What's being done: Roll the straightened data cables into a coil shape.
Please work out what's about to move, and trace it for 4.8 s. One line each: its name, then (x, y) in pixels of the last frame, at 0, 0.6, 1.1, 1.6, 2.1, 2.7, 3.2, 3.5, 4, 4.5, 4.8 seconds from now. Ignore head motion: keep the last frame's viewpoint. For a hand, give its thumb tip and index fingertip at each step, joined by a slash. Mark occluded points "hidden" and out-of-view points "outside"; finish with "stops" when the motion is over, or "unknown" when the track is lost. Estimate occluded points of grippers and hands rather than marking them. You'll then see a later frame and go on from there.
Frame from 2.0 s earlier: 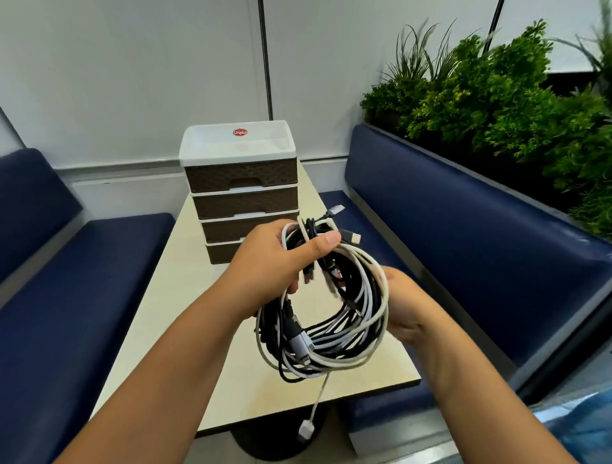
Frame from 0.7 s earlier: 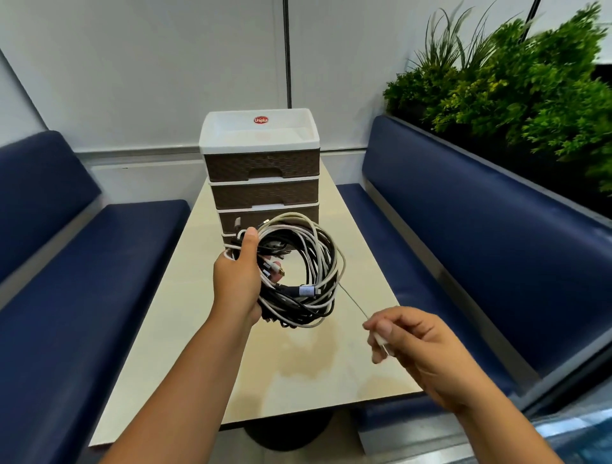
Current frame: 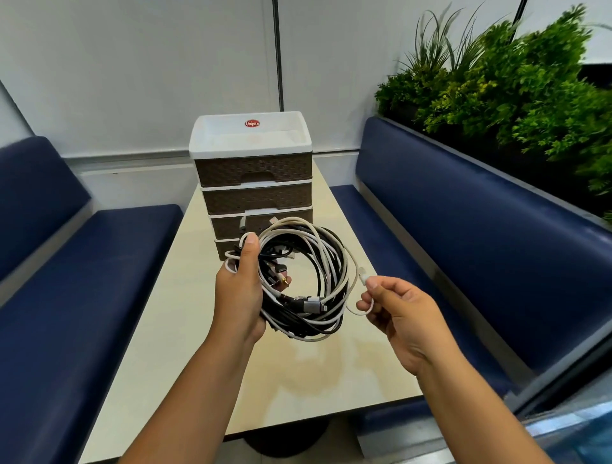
bundle of black and white data cables: (296, 278) (305, 288) (306, 292) (305, 299) (308, 322) (320, 332) (324, 339) (322, 337) (315, 330) (306, 324) (297, 318)
left hand: (253, 234)/(266, 245) (264, 243)/(273, 253) (269, 250)/(272, 267) (274, 258)/(275, 273) (279, 275)/(282, 290) (303, 271)/(301, 288) (307, 270)/(309, 287) (306, 271)/(306, 287) (301, 269)/(301, 286) (289, 268)/(286, 286) (271, 267)/(271, 287)
right hand: (366, 281)/(361, 283) (353, 287)/(341, 285) (342, 293)/(354, 276) (328, 290)/(329, 288) (391, 231)/(383, 230) (356, 265)/(342, 320) (338, 341)/(327, 328) (326, 326)/(321, 307) (320, 307)/(340, 265) (300, 321)/(311, 316) (339, 282)/(356, 277)

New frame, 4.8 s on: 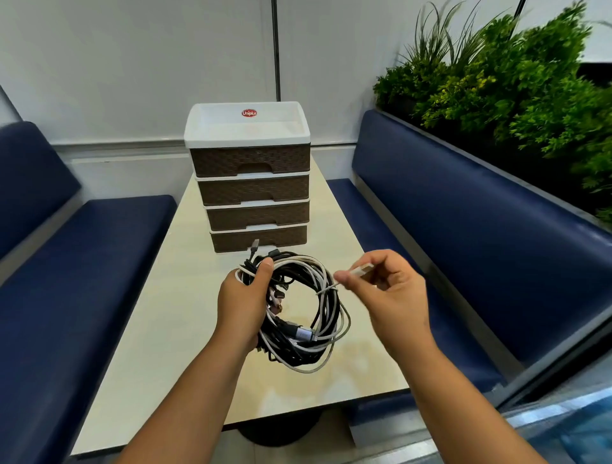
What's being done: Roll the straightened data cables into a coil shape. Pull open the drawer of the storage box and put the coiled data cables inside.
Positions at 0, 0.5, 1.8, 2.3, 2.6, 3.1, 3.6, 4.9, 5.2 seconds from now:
bundle of black and white data cables: (295, 310) (288, 363) (276, 360) (278, 360) (281, 355) (271, 348) (271, 347) (263, 350) (263, 350)
left hand: (268, 259)/(268, 279) (262, 317)/(268, 337) (258, 330)/(254, 309) (254, 339)/(250, 312) (260, 321)/(254, 296) (258, 330)/(250, 307) (256, 314)/(247, 295) (257, 161)/(242, 136) (256, 161)/(243, 136)
right hand: (337, 275)/(354, 270) (322, 325)/(330, 335) (275, 340)/(281, 316) (277, 342)/(283, 317) (287, 334)/(306, 309) (276, 342)/(292, 318) (288, 311)/(298, 297) (267, 235)/(263, 240) (265, 239)/(262, 235)

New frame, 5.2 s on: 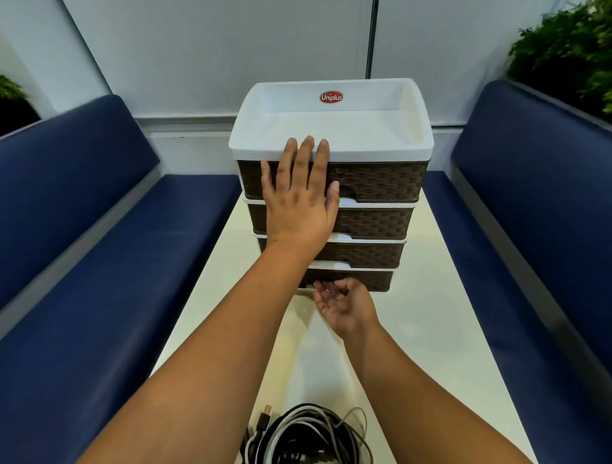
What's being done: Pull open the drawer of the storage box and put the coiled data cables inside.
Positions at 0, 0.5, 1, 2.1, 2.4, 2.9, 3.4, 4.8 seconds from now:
bundle of black and white data cables: (308, 444) (308, 444) (308, 444) (317, 444) (323, 419) (337, 325) (334, 300) (328, 295)
brown woven-pattern plastic drawer: (337, 279) (334, 326) (325, 332) stops
left hand: (332, 184)/(317, 143) (333, 184)/(319, 142) (278, 298)/(278, 282) (295, 456)/(263, 429) (300, 428)/(268, 402) (319, 316)/(299, 309) (312, 289)/(316, 296) (308, 299)/(289, 273)
right hand: (330, 286)/(327, 280) (328, 337)/(322, 326) (372, 370)/(359, 365) (347, 438)/(345, 439) (355, 410)/(351, 404) (365, 311)/(366, 315) (350, 285)/(348, 291) (348, 308)/(355, 290)

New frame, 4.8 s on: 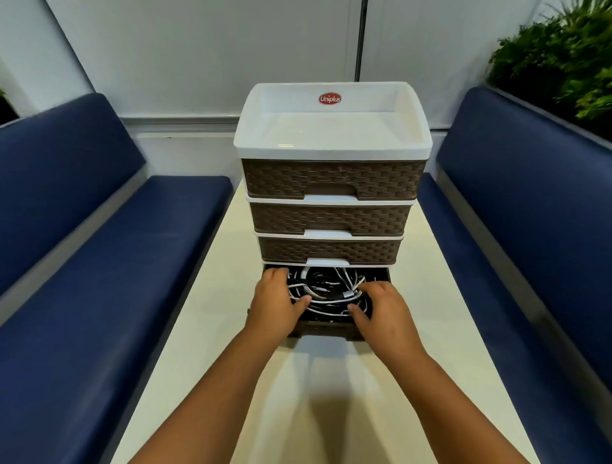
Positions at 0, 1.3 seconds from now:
brown woven-pattern plastic drawer: (324, 326) (327, 280)
left hand: (310, 295)/(291, 270) (293, 276)/(271, 251)
right hand: (350, 303)/(356, 286) (366, 275)/(385, 256)

